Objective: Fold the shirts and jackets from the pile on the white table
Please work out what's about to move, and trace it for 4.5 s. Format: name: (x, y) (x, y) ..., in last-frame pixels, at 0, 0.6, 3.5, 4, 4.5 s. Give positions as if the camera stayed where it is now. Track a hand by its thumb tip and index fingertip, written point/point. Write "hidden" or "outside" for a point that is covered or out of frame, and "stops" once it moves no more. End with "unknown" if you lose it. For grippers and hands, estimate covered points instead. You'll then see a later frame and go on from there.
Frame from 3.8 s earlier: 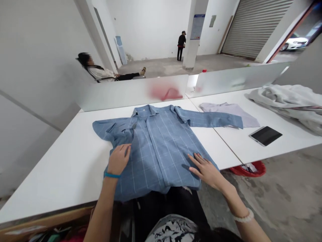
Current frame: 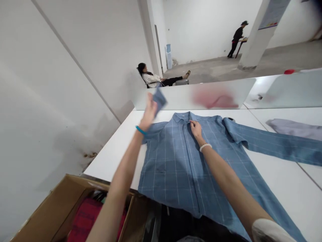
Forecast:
blue checked shirt: (189, 161) (188, 164) (174, 164) (173, 166) (174, 170)
right hand: (191, 123)/(188, 122) (201, 139)/(199, 131) unknown

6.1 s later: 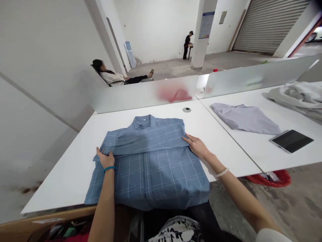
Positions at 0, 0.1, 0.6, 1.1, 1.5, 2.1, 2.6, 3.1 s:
blue checked shirt: (148, 160) (148, 160) (146, 162) (146, 162) (147, 160) (153, 155) (162, 150) (161, 148)
right hand: (191, 144)/(183, 137) (190, 146)/(182, 139) (157, 123)/(152, 123) (145, 126)/(146, 125) (144, 127)/(143, 121) (178, 138)/(178, 129) (181, 122)/(180, 117) (182, 122)/(182, 118)

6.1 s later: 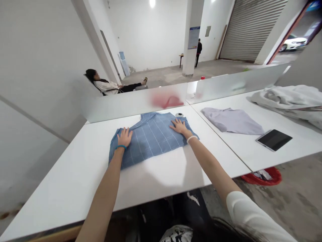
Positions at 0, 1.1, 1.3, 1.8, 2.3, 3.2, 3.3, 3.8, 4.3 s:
blue checked shirt: (151, 138) (153, 139) (153, 141) (155, 143) (157, 143) (157, 169) stops
left hand: (131, 132)/(128, 129) (112, 143)/(112, 143) (112, 145)/(113, 145) (117, 150)/(116, 152) (141, 153)/(140, 146) (163, 191)/(163, 176) (166, 188)/(167, 175) (132, 182)/(126, 172) (140, 158)/(141, 150)
right hand: (170, 123)/(172, 121) (188, 129)/(189, 132) (195, 137)/(200, 142) (197, 140)/(200, 145) (182, 148)/(183, 139) (168, 190)/(157, 179) (164, 192)/(153, 181) (188, 169)/(186, 158) (170, 151)/(168, 143)

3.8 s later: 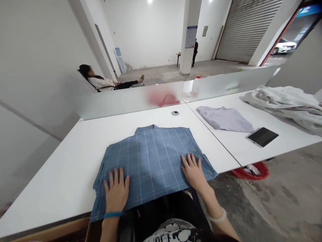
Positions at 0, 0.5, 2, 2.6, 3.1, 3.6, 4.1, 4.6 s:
blue checked shirt: (152, 165) (151, 164) (156, 153) (156, 153) (162, 156) (165, 155) (146, 155) (142, 155)
left hand: (127, 178)/(121, 167) (135, 154)/(137, 146) (156, 148)/(154, 140) (164, 150)/(162, 142) (170, 152)/(169, 144) (164, 139)/(161, 133) (108, 157)/(117, 151) (119, 164)/(117, 154)
right hand: (182, 164)/(180, 154) (165, 147)/(163, 139) (169, 123)/(169, 121) (232, 179)/(225, 180) (211, 166)/(211, 177) (219, 166)/(216, 163) (153, 140)/(155, 131) (115, 198)/(115, 180)

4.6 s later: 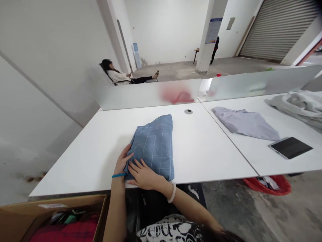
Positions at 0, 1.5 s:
left hand: (132, 153)/(131, 144) (176, 128)/(172, 121)
right hand: (128, 182)/(128, 166) (155, 177)/(155, 164)

